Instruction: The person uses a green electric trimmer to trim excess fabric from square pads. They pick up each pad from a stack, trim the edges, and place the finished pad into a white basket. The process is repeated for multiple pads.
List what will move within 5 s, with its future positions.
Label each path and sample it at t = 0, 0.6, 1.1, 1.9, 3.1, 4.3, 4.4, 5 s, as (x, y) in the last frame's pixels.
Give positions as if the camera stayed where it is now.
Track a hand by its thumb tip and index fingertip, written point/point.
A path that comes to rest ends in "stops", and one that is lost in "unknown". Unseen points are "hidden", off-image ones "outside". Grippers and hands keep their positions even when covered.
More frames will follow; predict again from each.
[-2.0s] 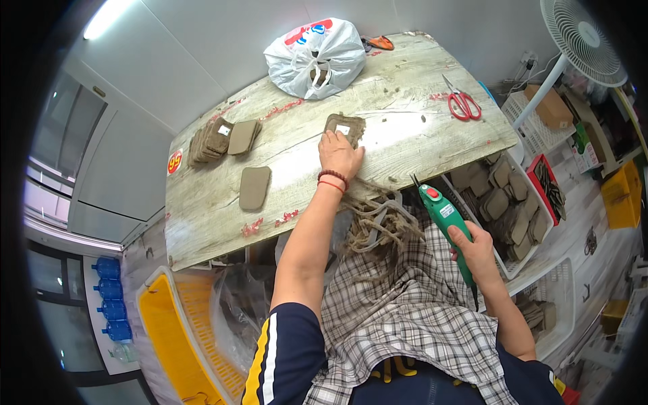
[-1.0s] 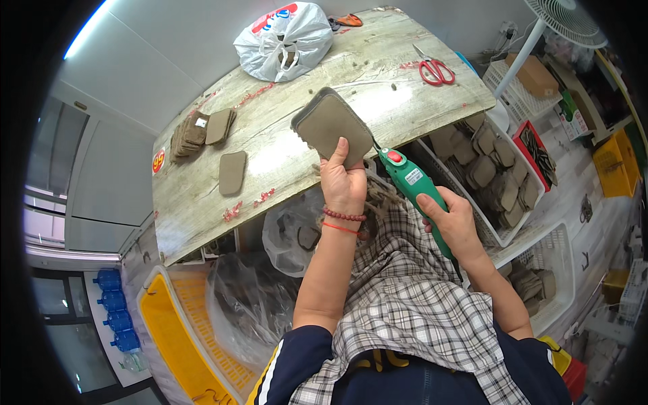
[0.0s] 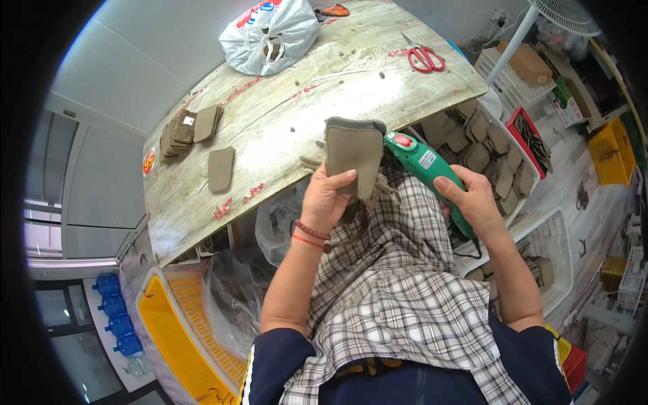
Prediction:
green electric trimmer: (425, 164) (421, 185) (415, 186) (406, 198) (365, 97) (342, 88) stops
brown square fabric pad: (354, 157) (358, 175) (350, 192) (347, 196) (216, 158) hidden hidden hidden
stack of furry brown pads: hidden hidden hidden hidden hidden (487, 257) (487, 257) (476, 265)
left hand: (354, 172)/(352, 153) (350, 189)/(352, 164) (341, 200)/(351, 177) (342, 185)/(343, 173) (235, 171)/(220, 159) (416, 173)/(420, 153) (420, 175)/(424, 155) (419, 182)/(422, 164)
right hand: (438, 180)/(434, 183) (431, 204)/(435, 195) (429, 196)/(431, 206) (418, 208)/(420, 213) (371, 112)/(383, 103) (492, 262)/(507, 259) (491, 257)/(506, 254) (480, 262)/(488, 244)

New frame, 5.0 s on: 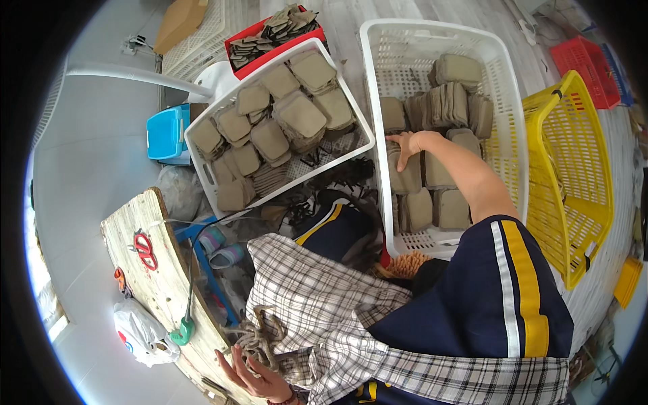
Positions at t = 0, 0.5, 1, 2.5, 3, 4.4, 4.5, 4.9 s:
green electric trimmer: (184, 331) (184, 331) (184, 331) (184, 331) (183, 312) (230, 347) (237, 346) (267, 341)
stack of furry brown pads: (404, 170) (404, 171) (407, 172) (209, 378) (212, 371) (212, 382) stops
brown square fabric pad: hidden hidden hidden (202, 375) (200, 368) (194, 389) (205, 402) outside
left hand: (247, 361)/(233, 352) (250, 363)/(236, 354) (250, 357)/(237, 346) (207, 380)/(204, 369) (207, 369)/(204, 378) (212, 393)/(199, 395) outside outside
right hand: (400, 171)/(387, 137) (397, 172)/(385, 139) (399, 169)/(391, 143) (243, 380)/(232, 390) (195, 315)/(175, 311) (243, 365)/(245, 346) (251, 367)/(250, 345) (283, 360)/(277, 341)

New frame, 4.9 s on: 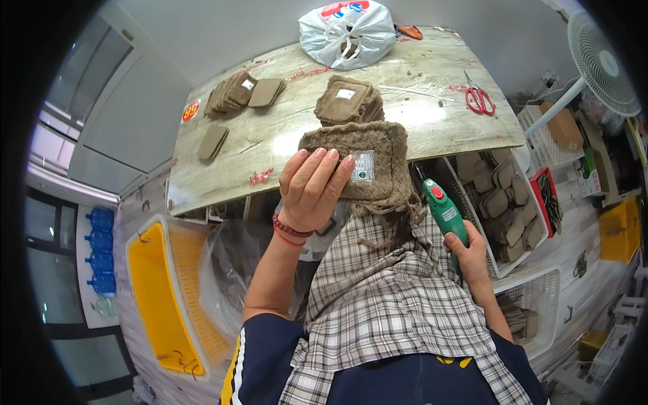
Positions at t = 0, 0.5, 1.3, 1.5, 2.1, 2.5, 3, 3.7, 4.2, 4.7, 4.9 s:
green electric trimmer: (447, 216) (435, 226) (428, 228) (427, 228) (424, 230) stops
brown square fabric pad: (354, 162) (336, 184) (299, 159) (293, 157) (290, 157) (290, 157) (290, 155) (290, 153) (290, 153) (290, 154) (310, 166)
left hand: (346, 168)/(353, 159) (321, 186)/(324, 176) (301, 185)/(305, 180) (300, 186)/(306, 184) (295, 186)/(302, 183) (293, 184)/(300, 182) (295, 181)/(300, 179) (293, 178)/(301, 176) (292, 178)/(300, 175) (292, 179)/(298, 177) (299, 187)/(304, 187)
right hand: (446, 234)/(449, 226) (434, 245)/(438, 233) (427, 249)/(433, 236) (427, 249)/(433, 236) (424, 251)/(431, 237) stops

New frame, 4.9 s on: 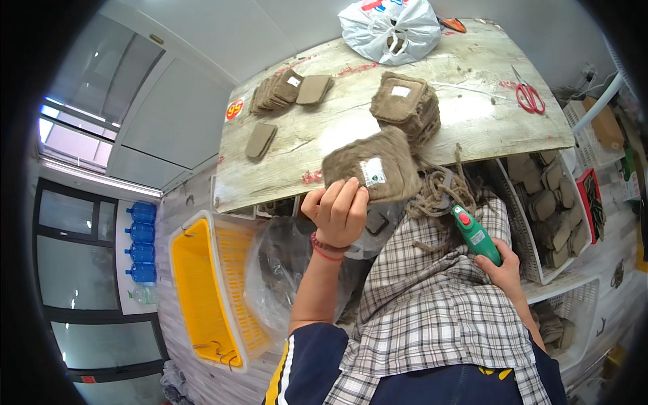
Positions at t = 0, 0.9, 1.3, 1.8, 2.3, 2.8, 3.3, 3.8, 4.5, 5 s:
green electric trimmer: (477, 237) (483, 233) (485, 237) (489, 232) (487, 233) (487, 237) (489, 229) (513, 215) (517, 212) (528, 214)
brown square fabric pad: (371, 169) (426, 197) (452, 212) (460, 219) (453, 222) (453, 222) (411, 186) (455, 132) (471, 160) (478, 184)
left hand: (359, 191)/(365, 191) (423, 221)/(429, 217) (450, 236)/(460, 224) (472, 253)/(482, 241) (466, 257)/(478, 244) (461, 252)/(474, 234) (406, 207)/(401, 190) (453, 148)/(440, 132) (469, 178)/(462, 161) (471, 198)/(469, 178)
right hand: (477, 259)/(484, 243) (481, 254)/(488, 241) (481, 255)/(489, 241) (487, 248)/(488, 241) (484, 247)/(487, 241) (484, 251)/(487, 244) (489, 253)/(493, 240) (514, 237)/(510, 235) (517, 235)/(513, 230) (529, 236)/(523, 234)

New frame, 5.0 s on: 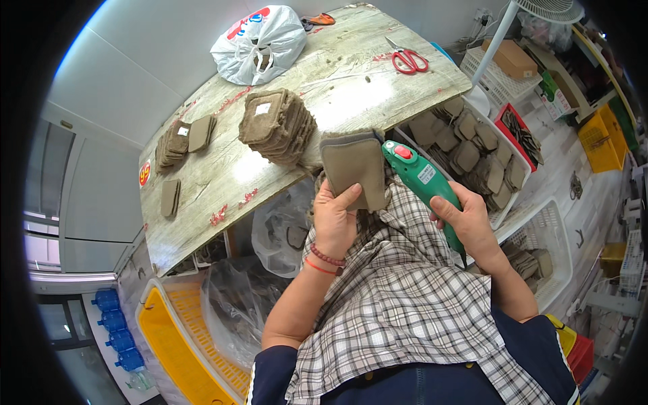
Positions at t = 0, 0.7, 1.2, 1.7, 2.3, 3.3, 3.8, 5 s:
green electric trimmer: (424, 178) (424, 200) (414, 199) (408, 210) (383, 213) (406, 197) (406, 187) (414, 177)
brown square fabric pad: (354, 170) (352, 190) (352, 208) (325, 207) (337, 233) (211, 194) stops
brown square fabric pad: (262, 115) (262, 115) (262, 115) (262, 115) (262, 115) (264, 112) (219, 114) (338, 142)
left hand: (358, 185)/(351, 166) (344, 203)/(346, 177) (342, 213)/(347, 193) (318, 195)/(316, 186) (338, 222)/(338, 212) (282, 123)/(256, 111) (224, 132)/(222, 126) (346, 156)/(338, 142)
right hand: (432, 200)/(429, 199) (433, 223)/(435, 212) (424, 216)/(429, 219) (421, 227)/(421, 225) (396, 230)/(398, 226) (415, 212)/(417, 214) (413, 207)/(413, 203) (418, 199)/(419, 192)

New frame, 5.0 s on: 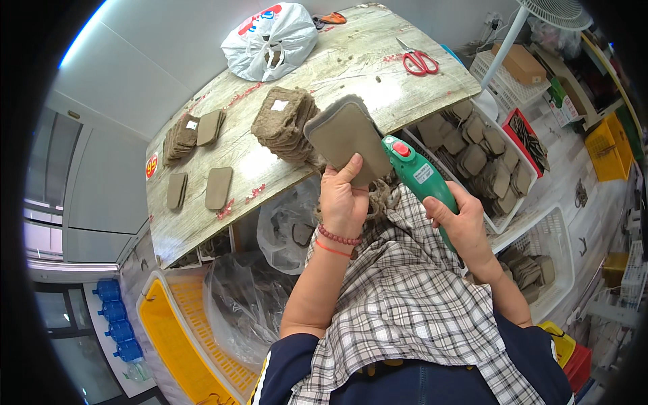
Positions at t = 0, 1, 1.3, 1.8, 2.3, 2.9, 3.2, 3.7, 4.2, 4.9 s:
green electric trimmer: (422, 178) (428, 196) (418, 191) (415, 199) (404, 207) (374, 202) (403, 194) (415, 203) (403, 175) (415, 170)
brown square fabric pad: (347, 141) (358, 184) (363, 197) (326, 195) (333, 209) (313, 231) (215, 187) stops
brown square fabric pad: (276, 112) (276, 112) (276, 112) (276, 112) (276, 112) (276, 112) (276, 112) (279, 108) (274, 116) (334, 122)
left hand: (355, 155)/(348, 141) (347, 195)/(353, 176) (353, 205)/(360, 188) (319, 185)/(315, 176) (332, 197)/(331, 187) (299, 213)/(299, 202) (207, 191)/(202, 188) (288, 118)/(275, 106) (272, 124)/(266, 114) (338, 136)/(327, 124)
right hand: (425, 201)/(426, 194) (437, 220)/(441, 206) (428, 214)/(430, 209) (427, 216)/(426, 217) (416, 225)/(417, 218) (388, 216)/(390, 218) (415, 210)/(413, 210) (423, 218)/(422, 220) (411, 197)/(410, 192) (419, 191)/(420, 192)

